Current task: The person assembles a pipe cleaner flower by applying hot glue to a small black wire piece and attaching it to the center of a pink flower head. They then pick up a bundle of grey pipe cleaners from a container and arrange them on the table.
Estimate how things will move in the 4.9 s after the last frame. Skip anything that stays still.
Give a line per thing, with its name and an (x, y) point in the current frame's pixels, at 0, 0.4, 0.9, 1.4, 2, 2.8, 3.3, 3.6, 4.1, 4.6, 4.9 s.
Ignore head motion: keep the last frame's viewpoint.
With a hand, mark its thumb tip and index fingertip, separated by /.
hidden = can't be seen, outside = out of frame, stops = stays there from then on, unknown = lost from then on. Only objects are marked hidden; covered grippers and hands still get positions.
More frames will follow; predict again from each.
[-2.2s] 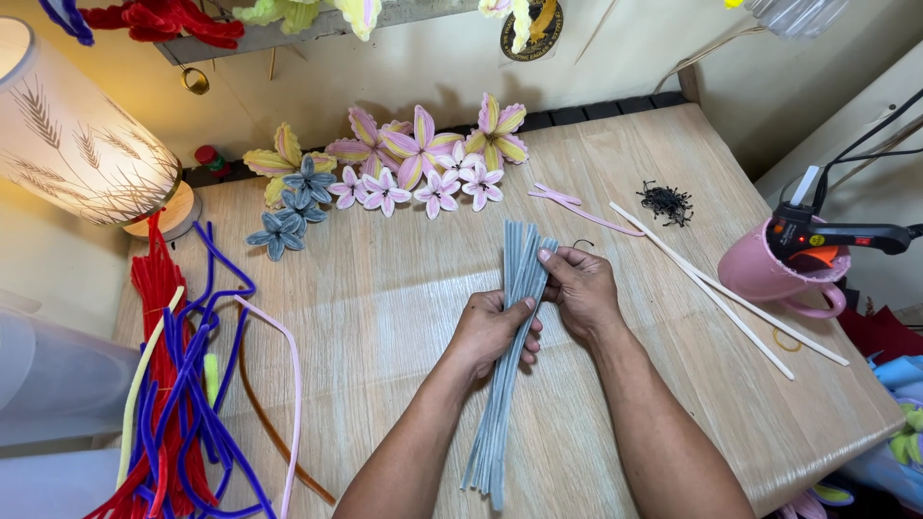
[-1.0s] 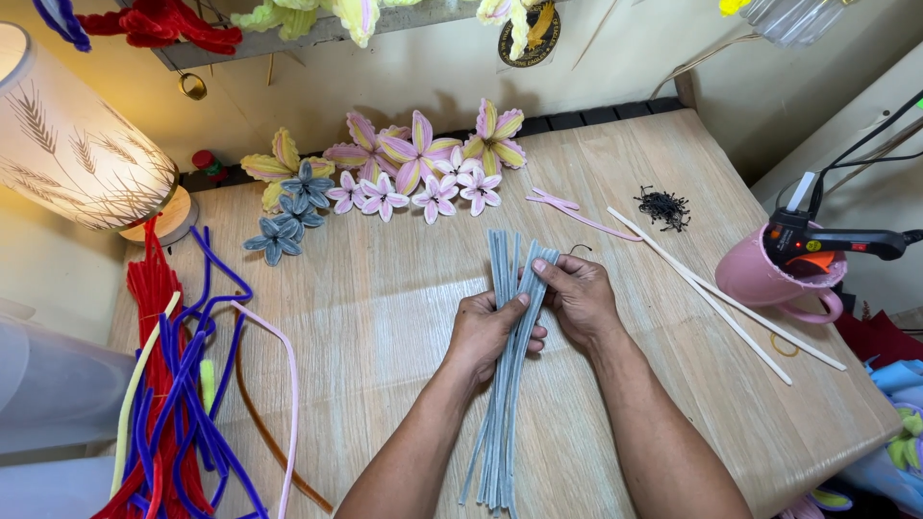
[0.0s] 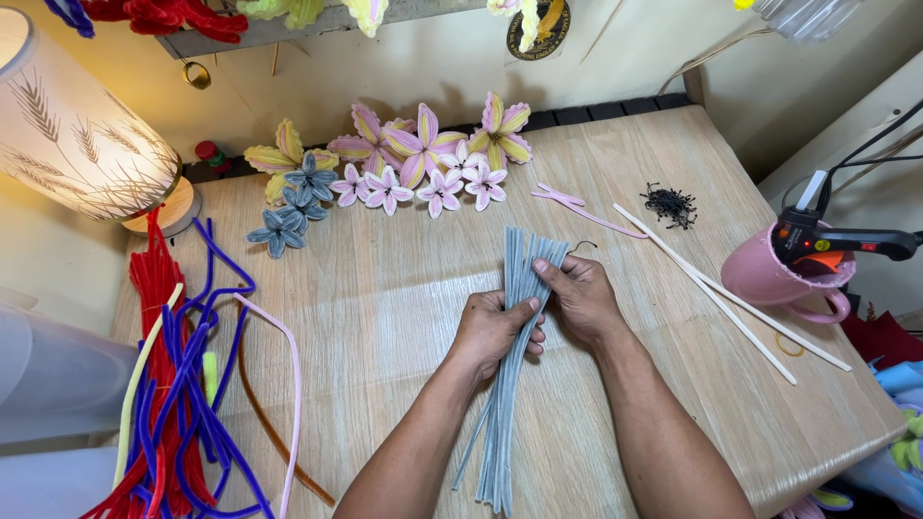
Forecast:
large bundle of grey pipe cleaners: (508, 368) (506, 367) (512, 359) (529, 347) (553, 351) (532, 353) stops
small bunch of grey pipe cleaners: hidden hidden hidden (411, 352) (484, 346) hidden hidden hidden hidden hidden hidden
left hand: (540, 298)/(540, 314) (538, 296)/(537, 313) (513, 286)/(517, 298) (433, 279)/(436, 277) (496, 267)/(506, 271) (521, 279)/(524, 292) (521, 283)/(523, 294) (530, 284)/(532, 296) (530, 285)/(531, 297) (538, 287)/(538, 297) (541, 284)/(541, 298)

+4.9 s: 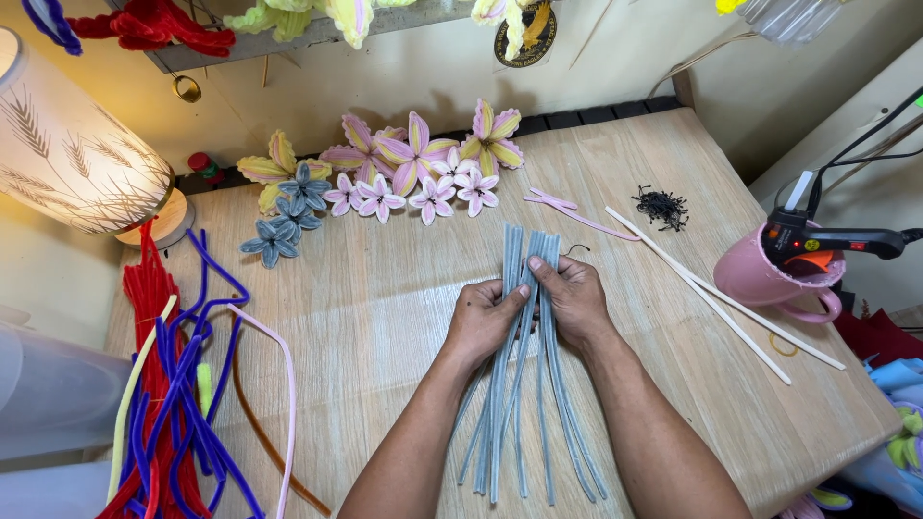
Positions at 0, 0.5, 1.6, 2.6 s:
large bundle of grey pipe cleaners: (522, 360) (523, 359) (532, 352) (545, 359)
small bunch of grey pipe cleaners: hidden hidden (330, 346) (292, 346)
left hand: (534, 289)/(534, 303) (533, 293)/(537, 306) (352, 266)/(353, 269) (570, 355)/(541, 345)
right hand: (527, 259)/(528, 273) (525, 258)/(525, 275) (543, 255)/(539, 258) (544, 257)/(539, 262)

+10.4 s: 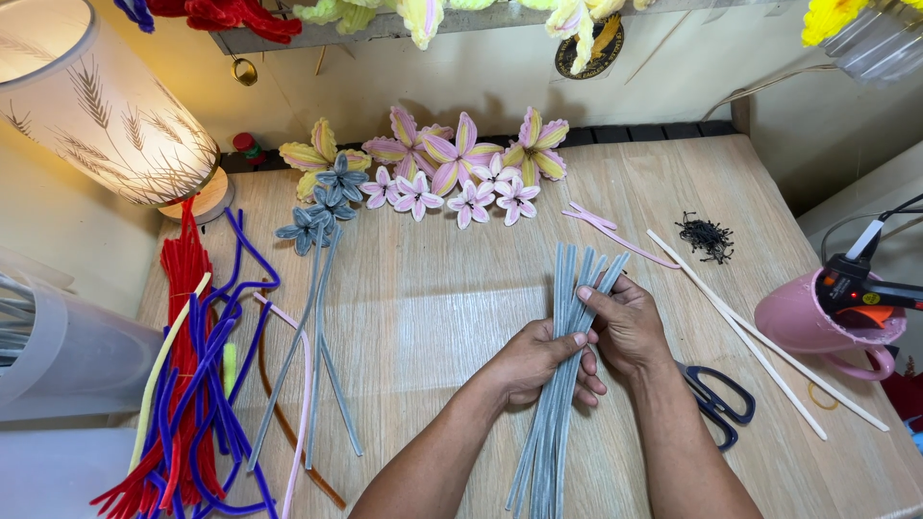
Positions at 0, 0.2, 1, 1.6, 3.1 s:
large bundle of grey pipe cleaners: (560, 382) (560, 383) (559, 382) (559, 382) (583, 390)
left hand: (588, 338)/(598, 341) (587, 337)/(599, 341) (589, 337)/(600, 340) (588, 338)/(600, 342) (598, 447)/(606, 462)
right hand: (576, 291)/(588, 287) (577, 290)/(589, 285) (578, 290)/(588, 284) (579, 291)/(590, 285) (578, 296)/(568, 305)

